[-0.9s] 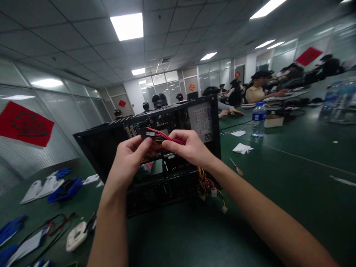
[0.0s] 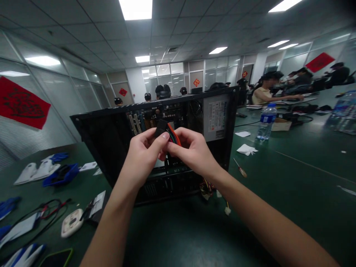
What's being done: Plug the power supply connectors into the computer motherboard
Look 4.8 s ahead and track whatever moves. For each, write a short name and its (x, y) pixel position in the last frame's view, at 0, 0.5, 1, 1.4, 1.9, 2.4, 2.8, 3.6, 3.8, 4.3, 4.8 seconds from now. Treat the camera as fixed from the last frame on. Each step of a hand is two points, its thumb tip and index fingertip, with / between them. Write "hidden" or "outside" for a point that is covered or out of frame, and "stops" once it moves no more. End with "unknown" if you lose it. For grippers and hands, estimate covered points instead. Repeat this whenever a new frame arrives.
black power connector with multicolored wires: (162, 129) (160, 136) (166, 135) (175, 129) (176, 127) (178, 127) (180, 128) (177, 143) (173, 150) stops
left hand: (171, 136)/(169, 142) (170, 142)/(172, 138) (162, 141)/(161, 135) (174, 141)/(172, 132) (171, 134)/(166, 129) (173, 132)/(170, 133) (173, 130)/(175, 133) (174, 145)/(175, 156) (171, 153)/(172, 162) (171, 154)/(169, 160) (169, 154)/(166, 159)
right hand: (163, 145)/(168, 147) (157, 156)/(164, 151) (166, 141)/(170, 149) (173, 133)/(171, 141) (175, 133)/(174, 138) (175, 133)/(176, 137) (176, 132)/(181, 139) (175, 140)/(176, 142) (175, 147)/(177, 150) (175, 150)/(178, 155) (175, 150)/(177, 155)

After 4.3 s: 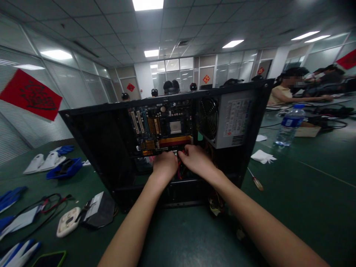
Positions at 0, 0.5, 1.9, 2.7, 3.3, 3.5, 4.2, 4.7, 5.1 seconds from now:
right hand: (180, 152)/(183, 157) (179, 152)/(182, 157) (178, 152)/(182, 156) (178, 152)/(179, 158) (178, 153)/(175, 157) (177, 154)/(174, 157) (178, 152)/(175, 156) (178, 152)/(175, 156) (180, 150)/(181, 160)

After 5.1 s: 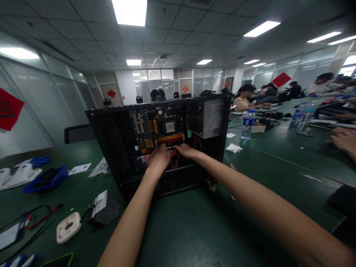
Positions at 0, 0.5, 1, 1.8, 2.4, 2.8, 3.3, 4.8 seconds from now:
left hand: (168, 151)/(166, 152) (168, 149)/(165, 153) (168, 149)/(165, 153) (175, 155)/(168, 160) (177, 158)/(172, 162) (178, 155)/(167, 159) (173, 144)/(176, 152) (169, 153)/(169, 162)
right hand: (175, 147)/(176, 155) (179, 149)/(178, 153) (181, 150)/(179, 153) (178, 159)/(179, 163) (178, 161)/(173, 162) (177, 160)/(178, 161) (172, 148)/(175, 157) (176, 145)/(177, 153)

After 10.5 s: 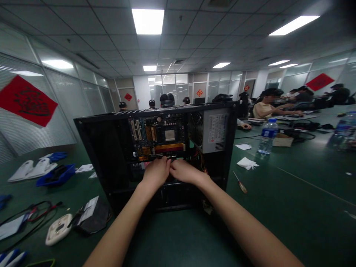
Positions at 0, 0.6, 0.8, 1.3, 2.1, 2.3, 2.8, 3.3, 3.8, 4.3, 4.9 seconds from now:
black power connector with multicolored wires: (170, 164) (169, 164) (171, 164) (172, 167) (175, 172) stops
left hand: (169, 161)/(166, 165) (167, 160)/(167, 166) (168, 161)/(169, 167) (170, 164)/(170, 171) (173, 166)/(172, 174) (173, 166)/(172, 171) (169, 161)/(167, 143) (166, 160)/(165, 143) (168, 164)/(169, 164) (168, 162)/(165, 142) (168, 159)/(162, 140)
right hand: (169, 169)/(169, 173) (168, 169)/(167, 173) (168, 169)/(167, 174) (170, 173)/(169, 176) (174, 179)/(177, 177) stops

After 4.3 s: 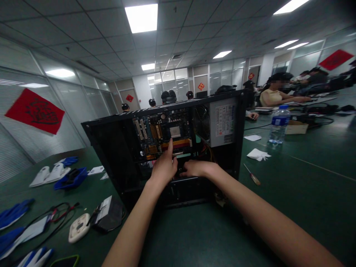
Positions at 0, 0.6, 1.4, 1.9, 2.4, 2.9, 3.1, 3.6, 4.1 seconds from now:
left hand: (175, 159)/(170, 139) (176, 156)/(168, 137) (174, 143)/(171, 148) (170, 131)/(167, 135) (172, 133)/(168, 139) (173, 145)/(172, 150) (173, 145)/(172, 150) (176, 150)/(175, 155) (171, 134)/(168, 138)

